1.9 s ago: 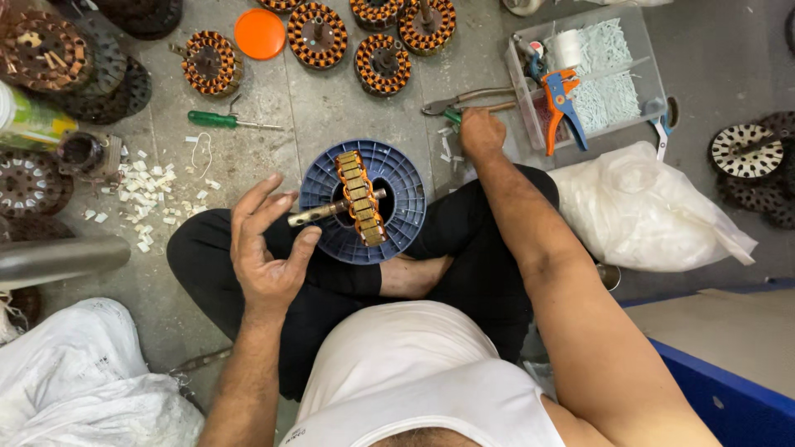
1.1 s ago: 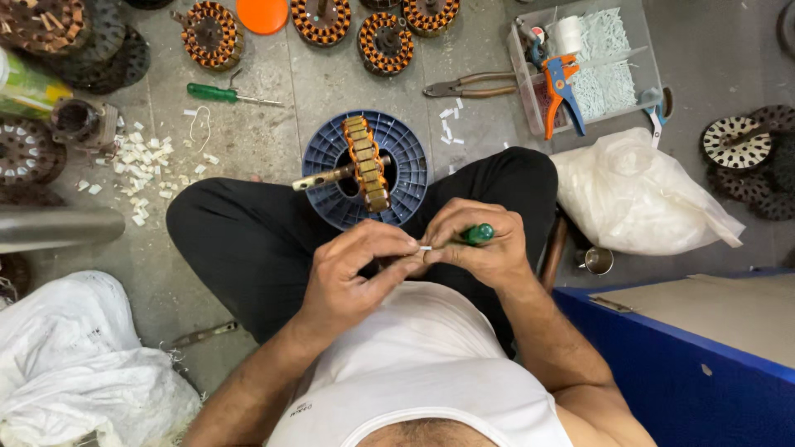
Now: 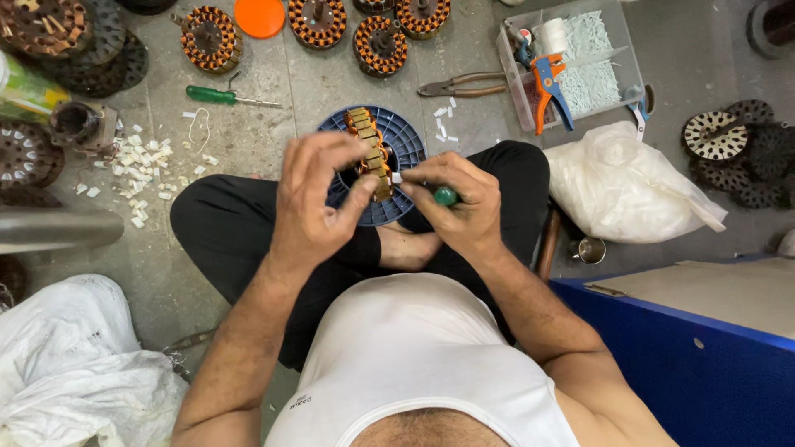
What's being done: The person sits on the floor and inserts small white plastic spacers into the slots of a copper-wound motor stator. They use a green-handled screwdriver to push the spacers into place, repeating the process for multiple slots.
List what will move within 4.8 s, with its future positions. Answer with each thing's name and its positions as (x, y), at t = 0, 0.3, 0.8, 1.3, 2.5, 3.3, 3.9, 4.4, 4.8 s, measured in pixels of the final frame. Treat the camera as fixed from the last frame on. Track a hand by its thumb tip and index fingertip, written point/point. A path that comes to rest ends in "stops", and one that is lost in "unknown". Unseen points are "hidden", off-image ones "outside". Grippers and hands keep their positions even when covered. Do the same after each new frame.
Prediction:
green-handled screwdriver: (443, 196) (435, 188) (420, 192) (417, 179) (435, 131) (403, 115) (435, 137) (480, 156) (442, 175)
small white plastic spacer: (396, 178) (396, 164) (388, 161) (386, 162) (388, 157) hidden hidden hidden hidden
left hand: (373, 177)/(362, 147) (367, 172)/(368, 115) (366, 168)/(367, 118) (366, 172)/(367, 121) (369, 171)/(369, 117) (357, 171)/(364, 116) (383, 208)/(350, 105) (380, 209)/(361, 124) (372, 193)/(364, 126)
right hand: (407, 187)/(407, 172) (403, 176)/(406, 158) (394, 171)/(400, 162) (399, 176)/(398, 157) (397, 163)/(398, 148) (386, 164)/(392, 141) (418, 149)/(414, 137) (446, 166)/(460, 147) (409, 182)/(428, 158)

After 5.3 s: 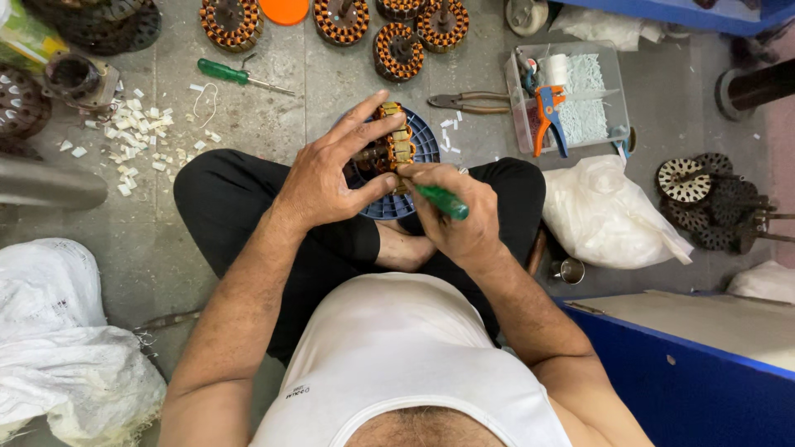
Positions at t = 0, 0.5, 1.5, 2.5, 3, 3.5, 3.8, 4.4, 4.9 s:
green-handled screwdriver: (432, 195) (426, 168) (475, 173) (453, 194) (465, 163) (467, 196) (460, 184) (450, 167) (354, 179)
left hand: (394, 188)/(400, 120) (395, 183)/(397, 118) (387, 155)/(396, 124) (389, 169)/(397, 124) (386, 168)/(395, 126) (384, 170)/(393, 128) (384, 168)/(395, 126) (405, 195)/(399, 123) (395, 180)/(401, 121)
right hand: (405, 184)/(419, 171) (404, 178)/(409, 151) (442, 178)/(473, 158) (420, 178)/(448, 174) (426, 167)/(462, 151) (425, 178)/(453, 181) (420, 174)/(446, 176) (415, 163)/(442, 149) (378, 176)/(371, 159)

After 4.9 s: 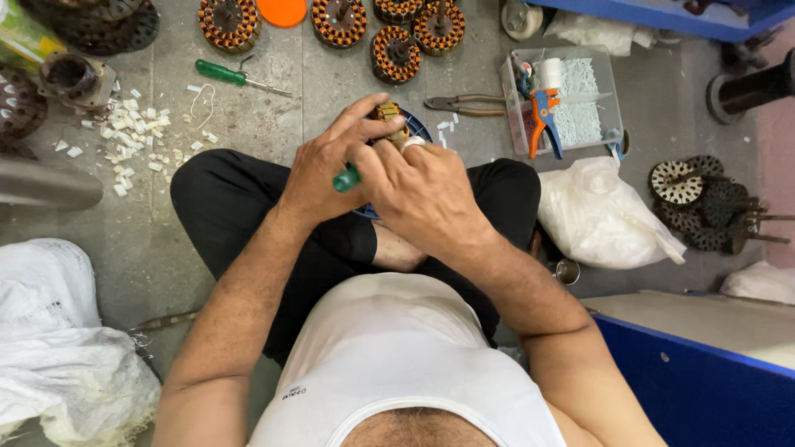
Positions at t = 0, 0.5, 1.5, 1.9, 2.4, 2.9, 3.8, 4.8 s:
copper-wound motor stator with shaft: (390, 134) (394, 146) (398, 145) (396, 145) (401, 141) (410, 137) (410, 146) (410, 146)
green-handled screwdriver: (352, 178) (467, 154) (468, 131) (463, 139) (514, 133) (447, 127) (442, 137) (444, 124)
left hand: (392, 181)/(397, 122) (400, 193)/(384, 149) (403, 195)/(384, 163) (401, 197)/(389, 164) (403, 191)/(389, 155) (395, 196)/(370, 137) (370, 184)/(350, 161) (361, 189)/(341, 168)
right hand: (375, 175)/(368, 158) (430, 154)/(457, 136) (430, 147)/(460, 121) (425, 150)/(455, 127) (489, 129)/(505, 120) (451, 141)/(455, 134) (454, 150)/(457, 137) (457, 142)/(451, 123)

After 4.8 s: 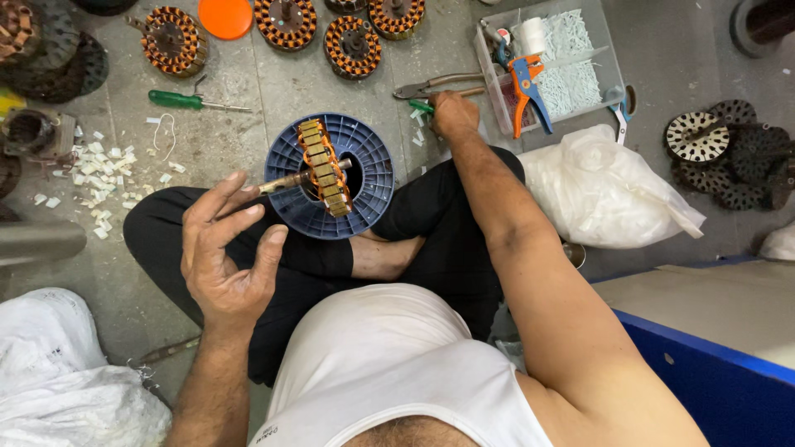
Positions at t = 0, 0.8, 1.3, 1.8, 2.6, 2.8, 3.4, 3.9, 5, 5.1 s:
green-handled screwdriver: (424, 107) (430, 243) (412, 281) (400, 295) (410, 271) (418, 218) (400, 210) (390, 214) (422, 142) (423, 148)
small white plastic spacer: hidden (385, 238) (367, 265) (368, 242) (370, 204) (370, 197) (365, 177) (357, 179) (367, 172) (368, 173)
left hand: (285, 226)/(255, 211) (368, 267)/(363, 245) (361, 273)/(358, 262) (360, 281)/(353, 274) (356, 257)/(350, 245) (345, 213)/(326, 180) (337, 193)/(331, 144) (334, 192)/(328, 146) (335, 195)/(332, 149) (337, 196)/(334, 151)
right hand: (439, 125)/(431, 105) (401, 235)/(400, 226) (380, 274)/(376, 254) (376, 282)/(377, 266) (389, 248)/(374, 238) (385, 210)/(378, 195) (372, 187)/(372, 173) (364, 187)/(363, 176) (376, 182)/(380, 166) (376, 182)/(379, 167)

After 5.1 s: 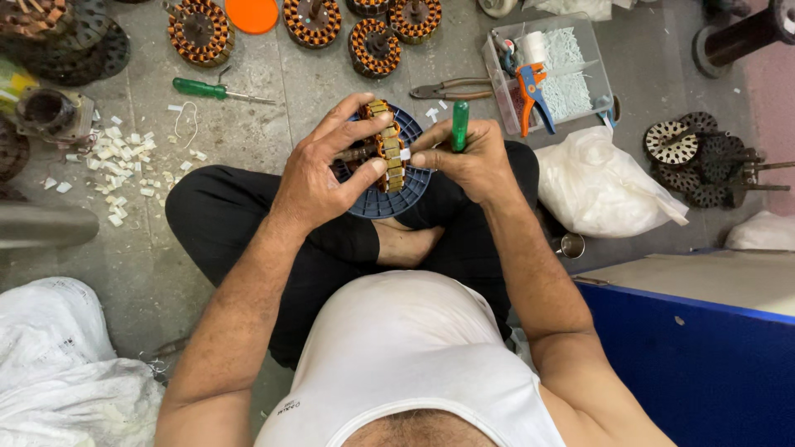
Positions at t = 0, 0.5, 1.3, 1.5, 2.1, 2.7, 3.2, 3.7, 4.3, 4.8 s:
copper-wound motor stator with shaft: (388, 147) (386, 149) (385, 148) (388, 165) (396, 153) (397, 150) (398, 152) (394, 151) (374, 158) (375, 158)
green-handled screwdriver: (460, 130) (450, 132) (480, 126) (498, 165) (482, 172) (478, 170) (475, 171) (481, 162) (456, 153) (433, 155)
left hand: (383, 169)/(387, 124) (385, 173)/(386, 125) (393, 199)/(389, 120) (405, 203)/(412, 162) (426, 197)/(423, 152) (427, 198)/(425, 151) (429, 193)/(424, 153) (425, 194)/(423, 154) (376, 184)/(366, 106) (372, 181)/(366, 111)
right hand: (413, 162)/(416, 149) (406, 167)/(408, 150) (449, 147)/(442, 139) (481, 166)/(456, 162) (445, 170)/(474, 156) (443, 167)/(475, 153) (438, 169)/(469, 155) (446, 163)/(477, 148) (432, 156)/(447, 138) (401, 165)/(406, 151)

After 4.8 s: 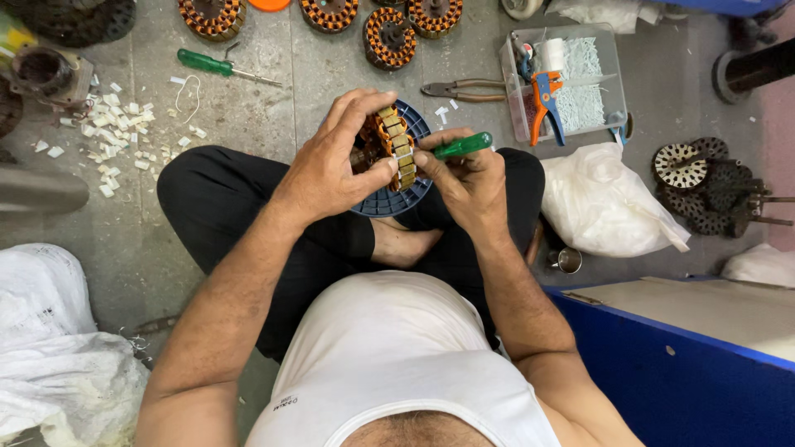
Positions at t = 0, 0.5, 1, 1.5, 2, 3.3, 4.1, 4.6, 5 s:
copper-wound motor stator with shaft: (396, 147) (390, 136) (392, 137) (392, 134) (389, 127) (398, 140) (396, 141) stops
green-handled screwdriver: (452, 149) (446, 158) (466, 170) (443, 180) (373, 164) (457, 192) (461, 174) (468, 170) (465, 166)
left hand: (389, 171)/(390, 98) (401, 171)/(388, 92) (401, 189)/(403, 107) (395, 179)/(401, 100) (391, 174)/(408, 105) (387, 165)/(405, 108) (387, 160)/(404, 114) (383, 163)/(402, 116) (380, 165)/(399, 121)
right hand: (419, 156)/(425, 143) (414, 162)/(419, 147) (436, 172)/(459, 156) (418, 173)/(444, 163) (393, 166)/(385, 151) (421, 176)/(458, 169) (424, 164)/(458, 155) (429, 164)/(464, 154) (421, 165)/(455, 157)

